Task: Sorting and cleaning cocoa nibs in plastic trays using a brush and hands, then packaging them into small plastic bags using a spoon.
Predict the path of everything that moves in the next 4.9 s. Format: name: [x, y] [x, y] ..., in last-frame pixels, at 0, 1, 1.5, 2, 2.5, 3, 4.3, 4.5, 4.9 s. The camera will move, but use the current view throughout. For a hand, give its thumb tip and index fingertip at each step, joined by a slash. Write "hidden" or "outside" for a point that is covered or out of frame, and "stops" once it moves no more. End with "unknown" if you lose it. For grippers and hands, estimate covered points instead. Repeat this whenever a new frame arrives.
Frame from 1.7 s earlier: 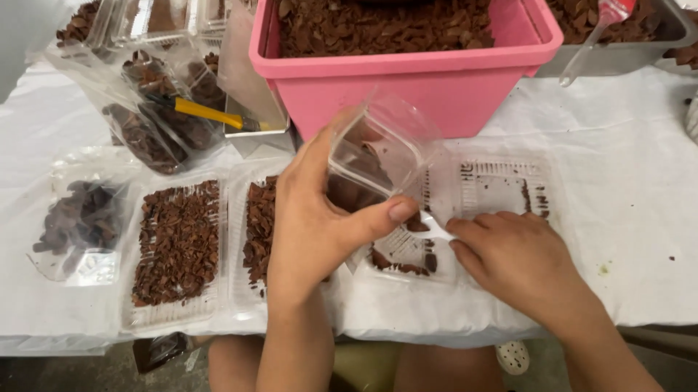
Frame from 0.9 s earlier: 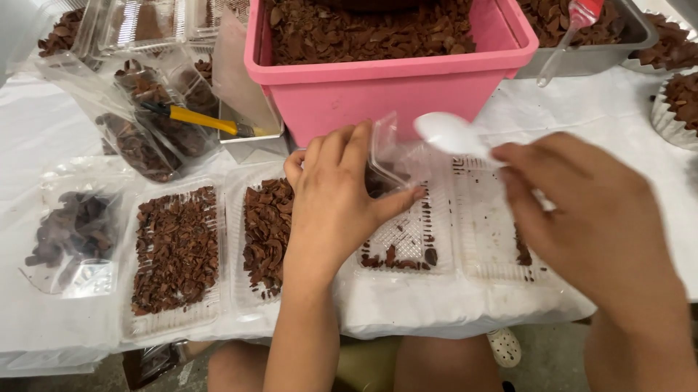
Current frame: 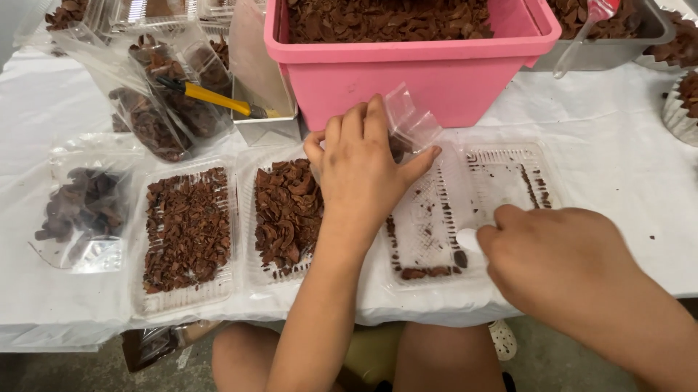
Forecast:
small clear zip bag of cocoa pieces: [404, 133] [372, 317] [365, 313] [373, 317] [354, 331] [419, 202] [384, 326] [380, 314] [377, 307]
white plastic spoon: [472, 241] [483, 265] [488, 277] [448, 281] [445, 236] [492, 185] [464, 271] [470, 265] [466, 224]
left hand: [438, 152]/[377, 98] [387, 364]/[378, 233] [342, 314]/[387, 255] [350, 328]/[392, 260] [334, 368]/[367, 259] [444, 227]/[397, 151] [379, 340]/[389, 266] [374, 318]/[380, 247] [368, 300]/[375, 237]
right hand: [503, 254]/[506, 254] [507, 255]/[494, 272] [513, 275]/[508, 271] [477, 289]/[462, 280] [478, 237]/[462, 233] [528, 194]/[515, 188] [488, 275]/[469, 267] [494, 272]/[474, 265] [503, 240]/[479, 228]

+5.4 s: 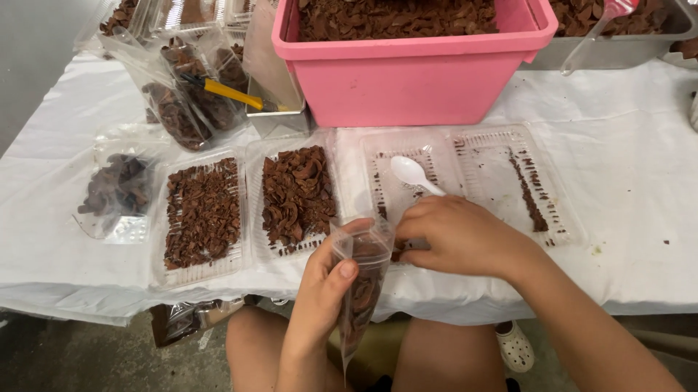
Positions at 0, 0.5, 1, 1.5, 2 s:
small clear zip bag of cocoa pieces: [362, 285] [364, 290] [405, 158] [440, 149] [395, 133]
dark cocoa piece: [397, 254] [408, 234] [512, 108] hidden hidden
left hand: [355, 263]/[372, 224] [366, 291]/[368, 227] [440, 202]/[389, 93] [472, 185]/[423, 93] [434, 149]/[363, 83]
right hand: [408, 256]/[399, 249] [411, 232]/[412, 236] [520, 115]/[527, 105] [528, 94]/[526, 79] [423, 245]/[413, 233]

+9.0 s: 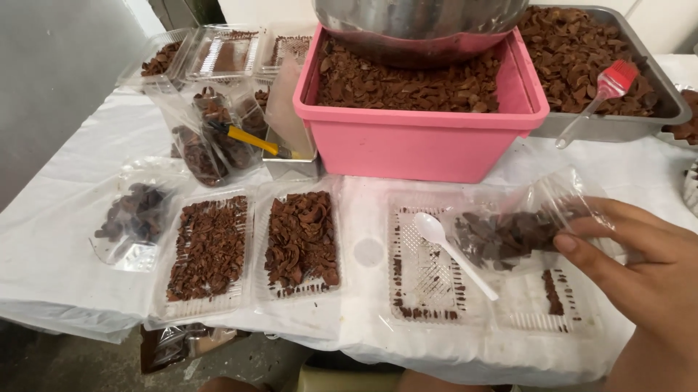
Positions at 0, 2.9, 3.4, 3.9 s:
small clear zip bag of cocoa pieces: [518, 229] [465, 223] [459, 224] [452, 234]
left hand: outside [259, 362]/[249, 353] [386, 391]/[397, 339] [477, 258]/[415, 165]
right hand: [563, 237]/[570, 229] [502, 233]/[499, 216] [494, 234]/[491, 213] [496, 264]/[503, 205]

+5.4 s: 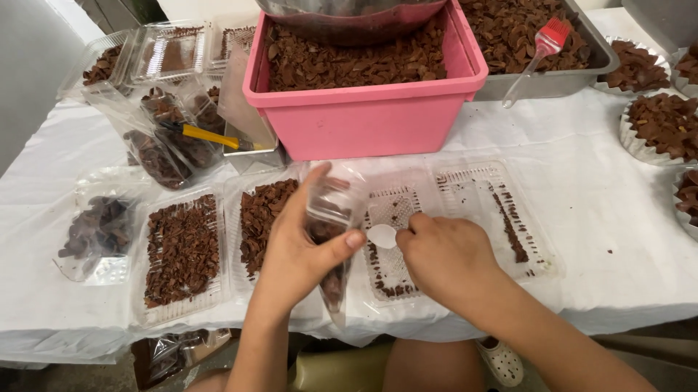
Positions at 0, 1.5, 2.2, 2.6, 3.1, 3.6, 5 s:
small clear zip bag of cocoa pieces: [333, 234] [371, 240] [365, 202] [375, 229] [378, 244] [378, 233] [201, 194]
white plastic spoon: [393, 237] [412, 211] [419, 239] [423, 260] stops
left hand: [363, 241]/[333, 170] [402, 262]/[345, 185] [405, 210]/[325, 152] [376, 225]/[370, 185] [371, 214]/[374, 209] [376, 221]/[376, 212] [145, 187]/[165, 187]
right hand: [422, 252]/[416, 250] [455, 224]/[434, 211] [389, 241]/[391, 196] [405, 230]/[411, 226] [404, 207]/[405, 205] [409, 215]/[404, 191] [520, 203]/[522, 175]

